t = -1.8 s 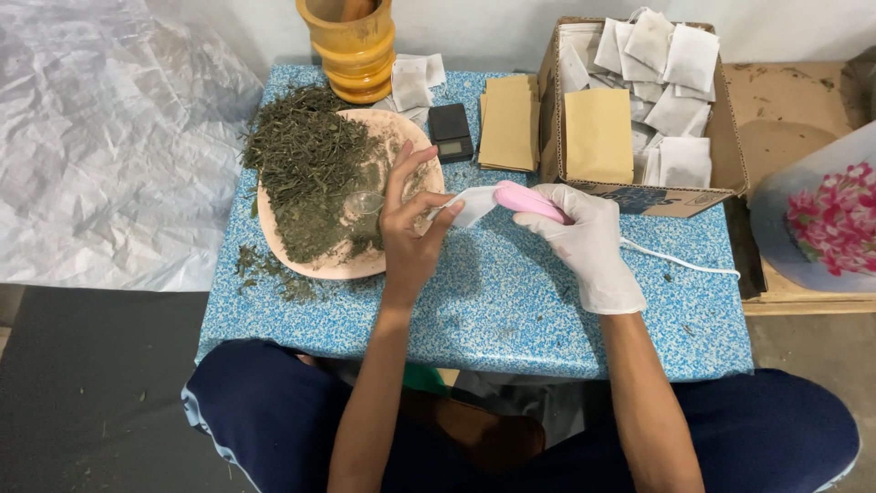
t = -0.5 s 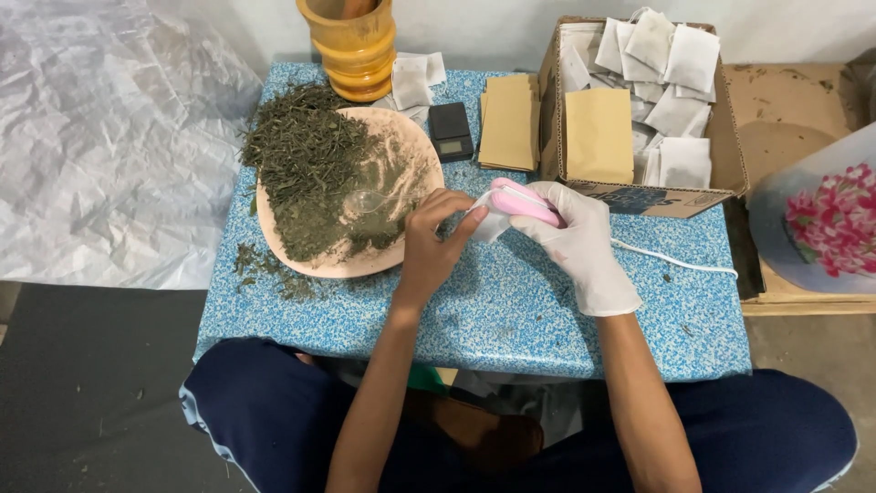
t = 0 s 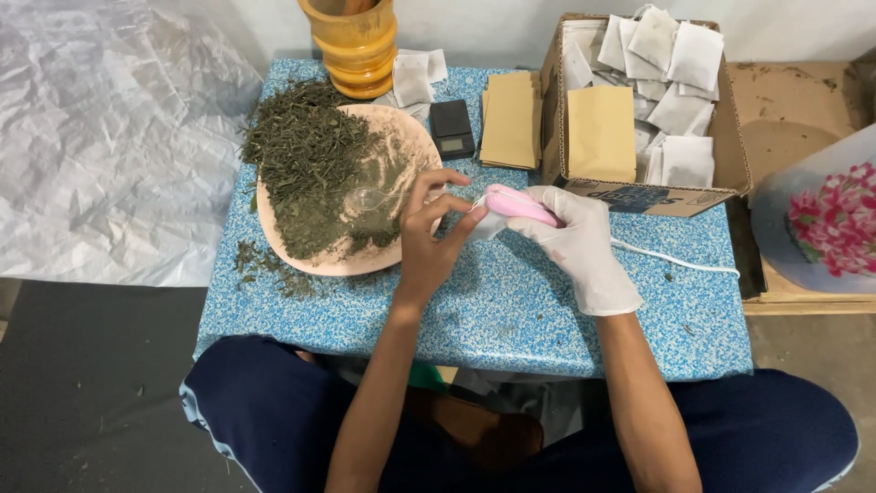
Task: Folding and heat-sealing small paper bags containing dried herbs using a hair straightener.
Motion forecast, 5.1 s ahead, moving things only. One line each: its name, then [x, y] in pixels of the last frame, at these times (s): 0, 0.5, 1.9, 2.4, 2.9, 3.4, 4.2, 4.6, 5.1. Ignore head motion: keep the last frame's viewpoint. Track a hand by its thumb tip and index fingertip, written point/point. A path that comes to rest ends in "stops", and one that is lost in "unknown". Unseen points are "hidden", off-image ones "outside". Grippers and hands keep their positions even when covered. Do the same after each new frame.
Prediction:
pink hair straightener: [541, 214] [541, 217] [574, 200] [543, 230] [540, 235] [554, 244] stops
white tea bag: [486, 220] [485, 218] [385, 178] [467, 209] [476, 226] [477, 227] [471, 240] stops
brown paper pouch: [511, 120] [511, 120] [511, 120] [511, 120] [511, 120] [511, 120] [511, 120] [511, 124] [461, 192]
left hand: [486, 207]/[476, 214] [479, 204]/[473, 215] [371, 180]/[379, 192] [462, 191]/[456, 184] [473, 213]/[475, 205] [477, 191]/[475, 183] [503, 155]/[494, 160] [497, 167]/[496, 142] [429, 157]/[427, 138]
right hand: [500, 221]/[515, 200] [502, 222]/[516, 205] [544, 210]/[556, 190] [517, 251]/[534, 221] [524, 260]/[540, 217] [500, 222]/[514, 160] [465, 193]/[500, 130] [463, 206]/[503, 130] [507, 201]/[561, 137]

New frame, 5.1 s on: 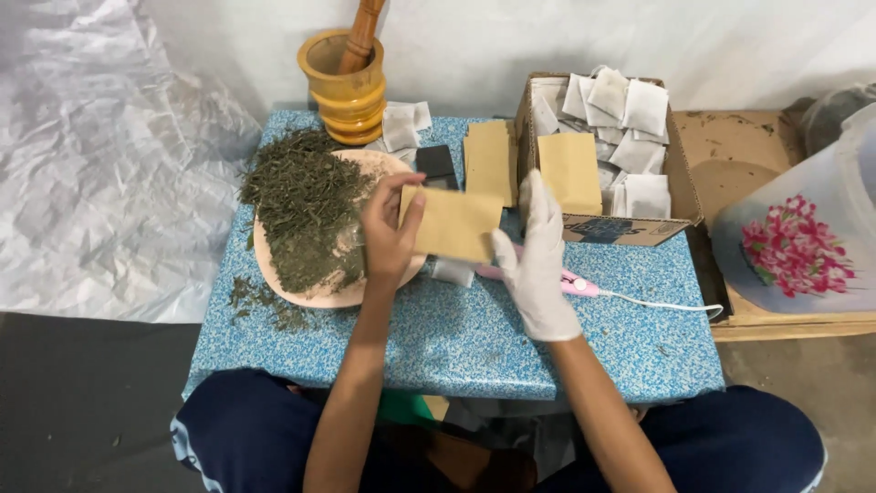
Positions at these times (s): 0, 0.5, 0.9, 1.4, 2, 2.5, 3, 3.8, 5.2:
brown paper pouch: [450, 225] [458, 238] [480, 232] [481, 246] [477, 243] [488, 250] [482, 248] [480, 244] [470, 259]
left hand: [420, 194]/[419, 177] [428, 211]/[438, 197] [503, 251]/[486, 202] [509, 265]/[501, 208] [518, 268]/[488, 203] [529, 289]/[508, 207] [510, 261]/[505, 215] [522, 278]/[509, 227] [518, 279]/[501, 253]
right hand: [492, 232]/[538, 176] [504, 245]/[493, 238] [506, 238]/[505, 238] [499, 245]/[507, 247] [510, 242]/[501, 237] [513, 244]/[520, 244] [509, 254]/[504, 252] [503, 250]/[511, 251] [498, 256]/[500, 266]

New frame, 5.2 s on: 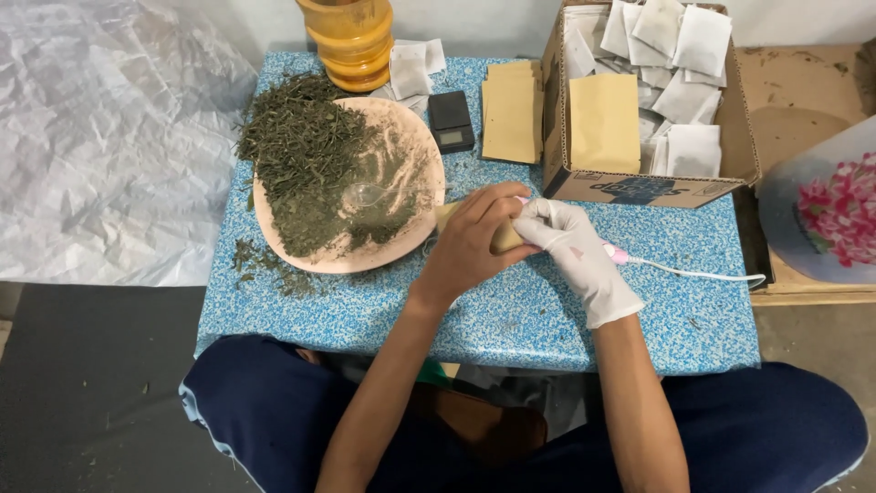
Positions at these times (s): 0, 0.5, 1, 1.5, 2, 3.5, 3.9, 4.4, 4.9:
brown paper pouch: [486, 226] [487, 227] [503, 210] [512, 218] [512, 221] [498, 195] [531, 179] [526, 182] [519, 194]
left hand: [539, 249]/[521, 220] [540, 249]/[526, 217] [540, 245]/[530, 169] [537, 245]/[543, 200] [517, 238]/[531, 201] [534, 243]/[497, 209] [509, 223]/[502, 209] [506, 227]/[498, 220] [517, 235]/[493, 162]
right hand: [517, 221]/[518, 232] [498, 229]/[500, 230] [530, 203]/[534, 200] [527, 218]/[539, 217] [527, 215]/[527, 220] [501, 220]/[508, 208] [514, 211]/[523, 208] [500, 212]/[512, 196] [511, 204]/[513, 196]

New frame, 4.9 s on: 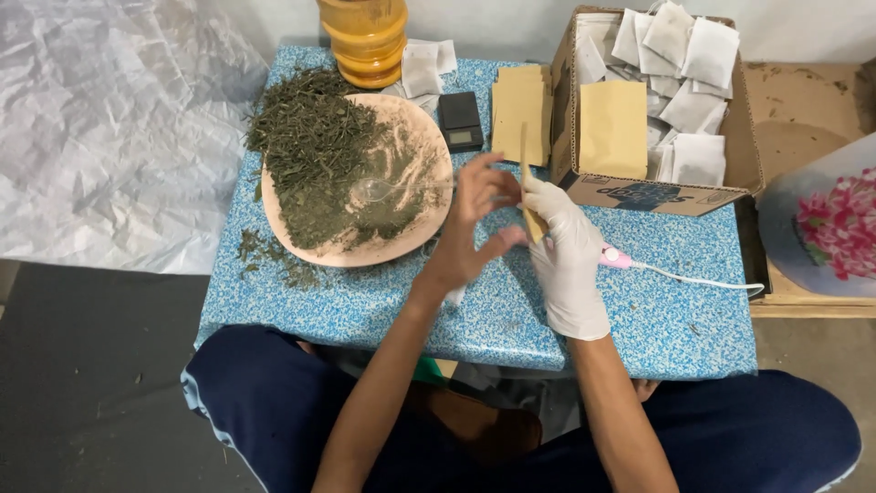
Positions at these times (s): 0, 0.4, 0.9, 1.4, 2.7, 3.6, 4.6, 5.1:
white tea bag: [453, 281] [453, 281] [453, 281] [453, 281] [453, 281] [453, 281] [522, 204] [568, 199]
brown paper pouch: [528, 192] [474, 200] [452, 196] [458, 200] [501, 207] [463, 204] [472, 205] [482, 201]
left hand: [526, 231]/[504, 159] [502, 189]/[516, 173] [478, 173]/[494, 164] [484, 178]/[494, 160] [525, 224]/[517, 176] [514, 233]/[468, 158] [529, 230]/[482, 168] [542, 227]/[495, 165]
right hand: [520, 202]/[523, 194] [499, 210]/[503, 209] [509, 217]/[509, 209] [481, 236]/[477, 202] [501, 222]/[503, 201] [491, 228]/[485, 213] [538, 205]/[541, 201] [583, 213]/[600, 191]

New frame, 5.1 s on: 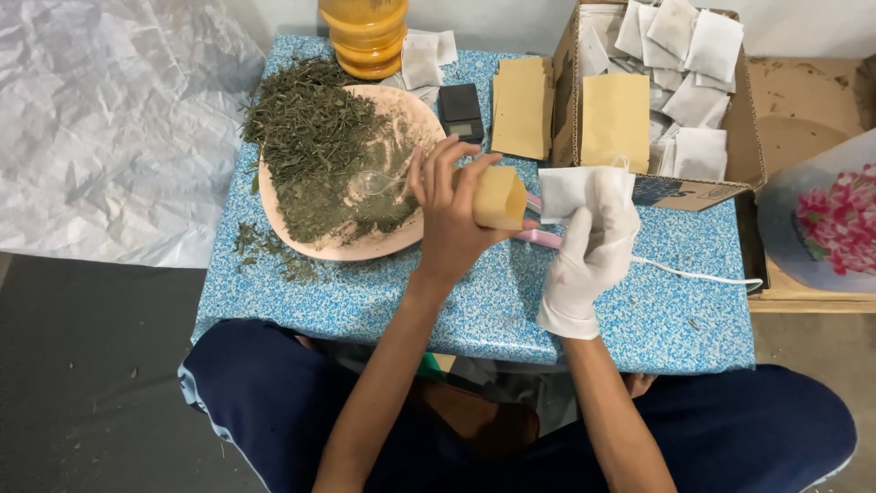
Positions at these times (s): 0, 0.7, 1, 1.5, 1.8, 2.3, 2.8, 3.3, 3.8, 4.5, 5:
white tea bag: [580, 194] [542, 195] [542, 196] [543, 202] [536, 205] [526, 212] [521, 210] [517, 209] hidden hidden hidden
brown paper pouch: [485, 196] [480, 194] [480, 193] [480, 194] [485, 197] [490, 205] [491, 206] [489, 209] [484, 207] [490, 207] [494, 211]
left hand: [544, 223]/[498, 159] [524, 205]/[492, 154] [516, 200]/[492, 154] [517, 205]/[493, 153] [500, 197]/[500, 156] [529, 216]/[502, 169] [519, 211]/[502, 162] [506, 211]/[503, 166] [506, 201]/[496, 160] [511, 201]/[503, 167] [524, 207]/[505, 176]
right hand: [586, 209]/[604, 186] [538, 207]/[557, 186] [526, 214]/[594, 178] [538, 202]/[555, 178] [524, 212]/[542, 164] [500, 236]/[524, 159] [511, 242]/[487, 200] [472, 254]/[484, 191] [498, 242]/[512, 200] [523, 221]/[518, 193] [479, 233]/[477, 198]

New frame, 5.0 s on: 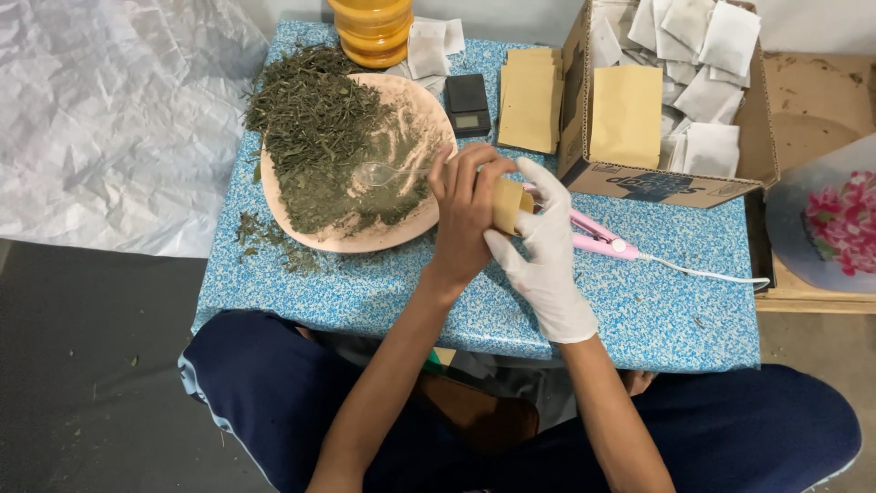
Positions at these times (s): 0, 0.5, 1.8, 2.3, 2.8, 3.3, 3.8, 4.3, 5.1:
pink hair straightener: [579, 231] [579, 231] [579, 231] [579, 231] [567, 231] [597, 223] [571, 194] [580, 197] [564, 204]
brown paper pouch: [501, 204] [498, 202] [528, 204] [527, 208] [497, 190] [498, 194] [517, 192] [522, 207] [514, 209]
left hand: [532, 200]/[513, 168] [512, 192]/[501, 179] [511, 191]/[515, 187] [540, 210]/[522, 211] [491, 170]/[496, 173] [491, 173]/[501, 177] [514, 183]/[510, 192] [525, 194]/[523, 193] [533, 202]/[531, 185]
right hand: [486, 226]/[484, 191] [493, 225]/[508, 201] [565, 209]/[578, 181] [555, 204]/[566, 184] [529, 251]/[565, 195] [575, 228]/[596, 198] [529, 206]/[554, 170] [523, 215]/[550, 189] [512, 216]/[544, 200]

